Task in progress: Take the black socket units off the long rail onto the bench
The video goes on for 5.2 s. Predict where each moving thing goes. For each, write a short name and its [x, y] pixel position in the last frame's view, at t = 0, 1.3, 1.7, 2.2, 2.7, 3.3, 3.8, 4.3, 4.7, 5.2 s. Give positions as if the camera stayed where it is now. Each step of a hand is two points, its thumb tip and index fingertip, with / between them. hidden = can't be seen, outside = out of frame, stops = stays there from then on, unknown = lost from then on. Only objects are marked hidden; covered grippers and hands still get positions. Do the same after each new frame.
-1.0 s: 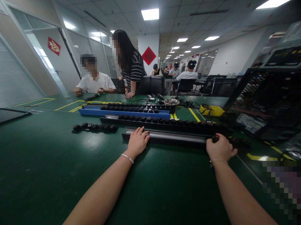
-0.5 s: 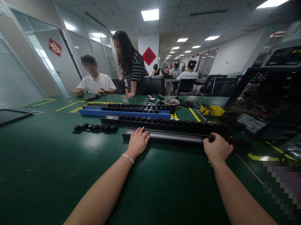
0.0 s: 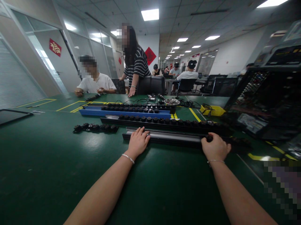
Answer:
black socket unit: [209, 138] [202, 137] [201, 137] [200, 137] [198, 138] [193, 138] [190, 137] [186, 136] [181, 136] [176, 135]
left hand: [149, 136]/[149, 132] [149, 136]/[149, 133] [149, 136]/[149, 133] [149, 136]/[149, 133] [149, 136]/[149, 133] [149, 136]/[149, 133] [149, 136]/[149, 133] [149, 136]/[149, 132] [150, 137]/[150, 131] [159, 142]/[161, 134]
right hand: [206, 139]/[208, 134] [197, 137]/[200, 134] [197, 137]/[200, 134] [196, 137]/[201, 136] [194, 137]/[198, 137] [189, 138]/[193, 138] [188, 139]/[190, 138] [186, 140]/[187, 139] [185, 141]/[184, 138] [182, 142]/[180, 137]

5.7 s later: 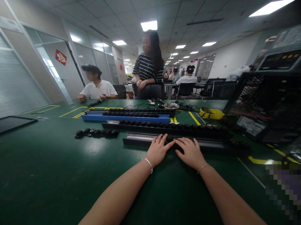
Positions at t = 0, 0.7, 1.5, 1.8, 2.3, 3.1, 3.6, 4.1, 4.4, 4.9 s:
black socket unit: [170, 138] [169, 138] [165, 137] [161, 136] [156, 136] [148, 135] [143, 135] [140, 134] [139, 134] [136, 134]
left hand: [166, 148]/[174, 141] [172, 147]/[176, 139] [172, 145]/[171, 138] [168, 144]/[168, 138] [161, 142]/[162, 137] [153, 141]/[154, 136] [148, 140]/[150, 136] [145, 139]/[146, 136] [144, 138]/[145, 136] [141, 138]/[142, 136]
right hand: [177, 150]/[174, 141] [180, 148]/[180, 141] [180, 148]/[181, 144] stops

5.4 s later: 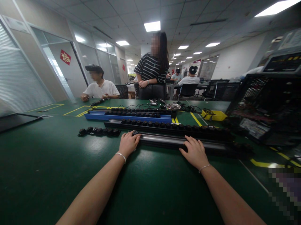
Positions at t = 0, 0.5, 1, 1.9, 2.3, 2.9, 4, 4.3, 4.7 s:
black socket unit: [135, 133] [132, 133] [126, 133] [80, 140] stops
black socket unit: [236, 146] [236, 146] [236, 146] [236, 146] [236, 146] [226, 144] [226, 144] [225, 144] [222, 144]
left hand: [139, 137]/[140, 135] [136, 136]/[137, 134] [129, 135]/[131, 133] [84, 138]/[85, 141] unknown
right hand: [181, 149]/[183, 146] [181, 148]/[183, 147] [181, 148]/[183, 147] [181, 148]/[184, 147] [182, 147]/[183, 146] [219, 143]/[232, 139] [219, 143]/[231, 140] [218, 143]/[228, 140] [218, 143]/[223, 140]

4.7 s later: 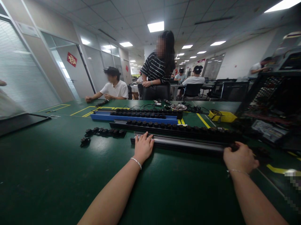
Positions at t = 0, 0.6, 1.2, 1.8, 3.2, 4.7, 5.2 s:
black socket unit: [234, 147] [230, 146] [228, 146] [223, 146] [211, 145] [198, 143] [194, 142]
right hand: [229, 146]/[234, 143] [224, 146]/[232, 143] [222, 144]/[228, 144] [218, 145]/[223, 143] [205, 144]/[209, 140] [203, 144]/[201, 146] [200, 144]/[197, 147]

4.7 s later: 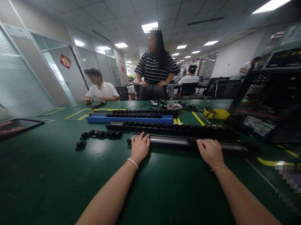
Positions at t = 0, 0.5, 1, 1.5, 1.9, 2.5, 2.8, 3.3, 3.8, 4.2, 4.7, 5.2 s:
black socket unit: [193, 141] [189, 140] [186, 140] [184, 140] [180, 140] [176, 140] [174, 140] [172, 139] [172, 139] [172, 139] [170, 139] [168, 139]
left hand: [149, 140]/[149, 135] [149, 140]/[149, 135] [149, 140]/[149, 135] [149, 140]/[149, 135] [149, 140]/[148, 134] [153, 142]/[152, 135] [166, 150]/[168, 139] [172, 151]/[179, 140] [176, 151]/[178, 139] [175, 150]/[178, 140] [175, 150]/[176, 140] [173, 149]/[173, 140]
right hand: [198, 141]/[196, 144] [195, 142]/[193, 144] [192, 143]/[189, 143] [190, 144]/[187, 143] [187, 146]/[184, 142] [183, 148]/[180, 142] [181, 149]/[178, 142] [179, 151]/[177, 143] [182, 148]/[182, 143] [184, 148]/[182, 144] stops

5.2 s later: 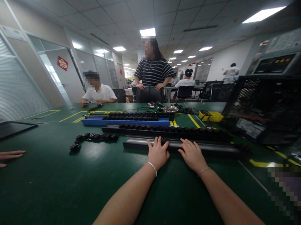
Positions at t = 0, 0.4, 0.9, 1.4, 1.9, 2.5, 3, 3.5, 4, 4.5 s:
black socket unit: [163, 141] [163, 142] [163, 142] [161, 141] [160, 141] [159, 141] [159, 141] [154, 140] [150, 139] [145, 139]

